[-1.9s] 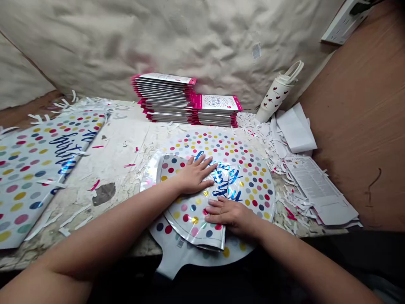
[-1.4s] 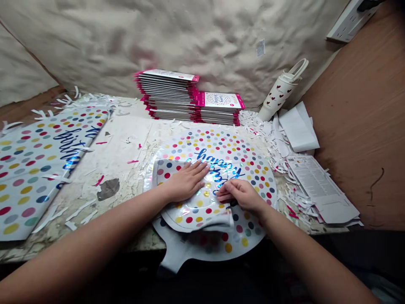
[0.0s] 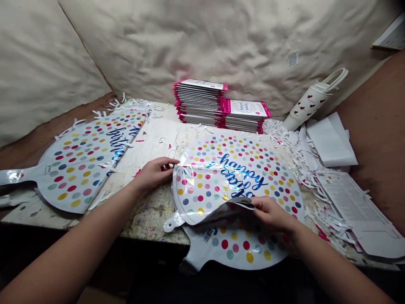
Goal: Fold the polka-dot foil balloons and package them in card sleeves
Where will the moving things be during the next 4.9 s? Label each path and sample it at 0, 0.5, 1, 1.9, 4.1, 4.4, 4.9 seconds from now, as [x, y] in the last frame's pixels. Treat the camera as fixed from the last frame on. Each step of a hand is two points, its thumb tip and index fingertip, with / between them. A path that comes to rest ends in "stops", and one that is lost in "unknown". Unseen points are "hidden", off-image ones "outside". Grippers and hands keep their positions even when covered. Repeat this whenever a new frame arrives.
polka-dot foil balloon: [201, 192] [205, 197] [215, 192] [213, 187] [228, 193] [259, 296] [246, 237]
white and pink card sleeve: [356, 211] [356, 211] [356, 211] [356, 211] [368, 197] [319, 170] [214, 264]
small white paper strip: [183, 160] [168, 152] hidden hidden hidden hidden hidden
left hand: [178, 170]/[180, 164] [178, 158]/[183, 154] [212, 196]/[219, 179] [224, 229]/[219, 197] [220, 190]/[225, 189] [222, 275]/[241, 247] [233, 214]/[234, 203]
right hand: [249, 210]/[249, 219] [247, 219]/[237, 219] [246, 182]/[247, 192] [242, 205]/[236, 185] [352, 183]/[352, 179] [301, 193]/[291, 173] [269, 250]/[259, 228]

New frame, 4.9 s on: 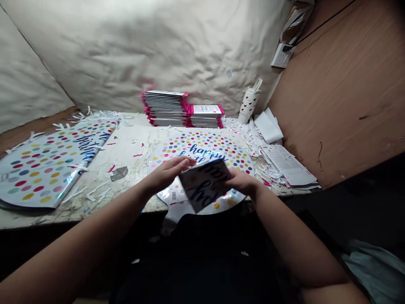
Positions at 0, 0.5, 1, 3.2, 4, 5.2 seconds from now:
polka-dot foil balloon: [204, 183] [230, 163] [227, 166] [193, 134] hidden hidden
white and pink card sleeve: [177, 193] [188, 189] [184, 187] [190, 119] [193, 158] [195, 144]
left hand: [190, 165]/[195, 166] [198, 180]/[201, 180] [207, 170]/[212, 170] [184, 141]/[175, 117] [190, 162]/[186, 175] [190, 163]/[193, 161]
right hand: [218, 185]/[215, 179] [232, 167]/[234, 165] [228, 173]/[228, 168] [207, 145]/[206, 140] [197, 156]/[192, 158] [204, 164]/[196, 147]

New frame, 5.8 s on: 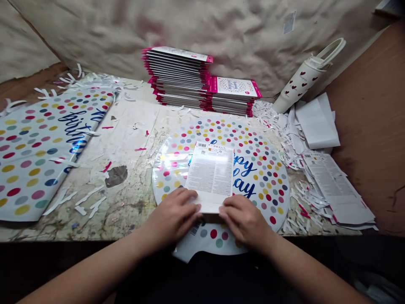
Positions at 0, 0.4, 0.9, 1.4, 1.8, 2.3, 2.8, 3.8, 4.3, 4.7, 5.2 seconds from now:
white and pink card sleeve: [211, 175] [212, 167] [208, 166] [210, 175] [247, 161] [173, 43] [178, 50] stops
polka-dot foil balloon: [240, 173] [240, 173] [240, 173] [240, 173] [240, 173] [240, 173] [222, 172] [224, 175] [219, 176] [221, 174] [219, 144]
left hand: [198, 212]/[199, 210] [193, 190]/[190, 189] [199, 183]/[197, 183] [190, 179]/[192, 188] [198, 174]/[211, 123] [167, 43]/[175, 41] unknown
right hand: [224, 213]/[221, 212] [221, 203]/[205, 190] [215, 200]/[206, 193] [220, 203]/[211, 206] [261, 172]/[261, 153] [286, 161]/[286, 150] [258, 235]/[240, 222] [236, 210]/[233, 213] [270, 220]/[251, 194] [282, 200]/[267, 189] [270, 140]/[277, 140]

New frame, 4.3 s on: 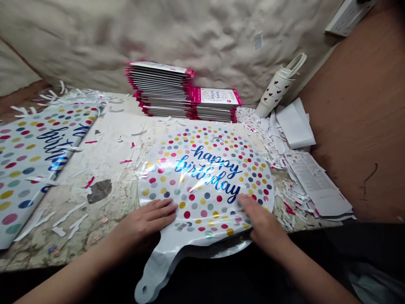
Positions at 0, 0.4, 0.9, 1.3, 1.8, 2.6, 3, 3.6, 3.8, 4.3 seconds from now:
polka-dot foil balloon: [206, 182] [207, 180] [204, 151] [209, 153] [205, 153] [175, 145] [218, 123] [191, 194] [194, 201] [198, 199]
left hand: [162, 223]/[179, 216] [152, 208]/[171, 191] [179, 178]/[178, 162] [182, 188]/[186, 170] [218, 188]/[208, 165] [141, 169]/[148, 171] [173, 196]/[169, 169] [150, 160]/[157, 151] [214, 193]/[225, 182] [200, 167]/[209, 155]
right hand: [257, 221]/[238, 197] [268, 200]/[253, 191] [253, 143]/[260, 143] [208, 185]/[212, 164] [246, 169]/[257, 152] [167, 177]/[164, 165] [233, 115]/[230, 118] [219, 213]/[208, 208] [220, 213]/[207, 211] [223, 215]/[211, 210]

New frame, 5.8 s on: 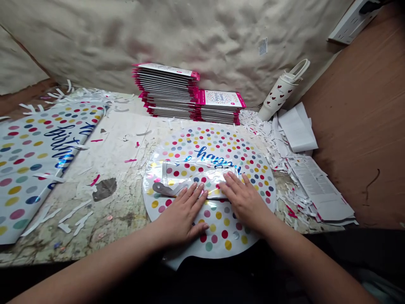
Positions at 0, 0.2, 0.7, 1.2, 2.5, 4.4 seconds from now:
polka-dot foil balloon: [193, 182] [201, 188] [206, 212] [206, 177] [216, 183] hidden
white and pink card sleeve: [318, 186] [318, 186] [318, 186] [318, 186] [318, 186] [229, 178]
left hand: [209, 226]/[209, 194] [197, 207]/[200, 187] [190, 226]/[209, 206] [196, 179]/[192, 187] [208, 201]/[203, 195] unknown
right hand: [231, 196]/[221, 185] [224, 217]/[210, 214] [223, 226]/[208, 225] [220, 171]/[219, 169] [227, 183]/[225, 183] [244, 201]/[230, 186]

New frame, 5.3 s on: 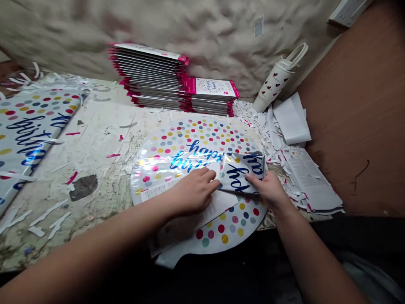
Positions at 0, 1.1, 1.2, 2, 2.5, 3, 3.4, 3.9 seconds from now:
polka-dot foil balloon: [244, 173] [230, 186] hidden hidden hidden hidden hidden hidden
white and pink card sleeve: [190, 215] [188, 219] [189, 218] [201, 195] [208, 211] [209, 212] [202, 178] [191, 186]
left hand: [207, 194]/[209, 193] [215, 195]/[215, 193] [215, 195]/[216, 193] [193, 184]/[195, 168] [194, 197]/[188, 215] [196, 198]/[192, 216] [193, 192]/[195, 201] [166, 223]/[181, 209]
right hand: [246, 175]/[246, 172] [225, 180]/[231, 180] [222, 188]/[225, 189] [223, 166]/[225, 155] [197, 192]/[191, 193] [203, 182]/[198, 178] [228, 204]/[227, 175] [210, 217]/[196, 208]

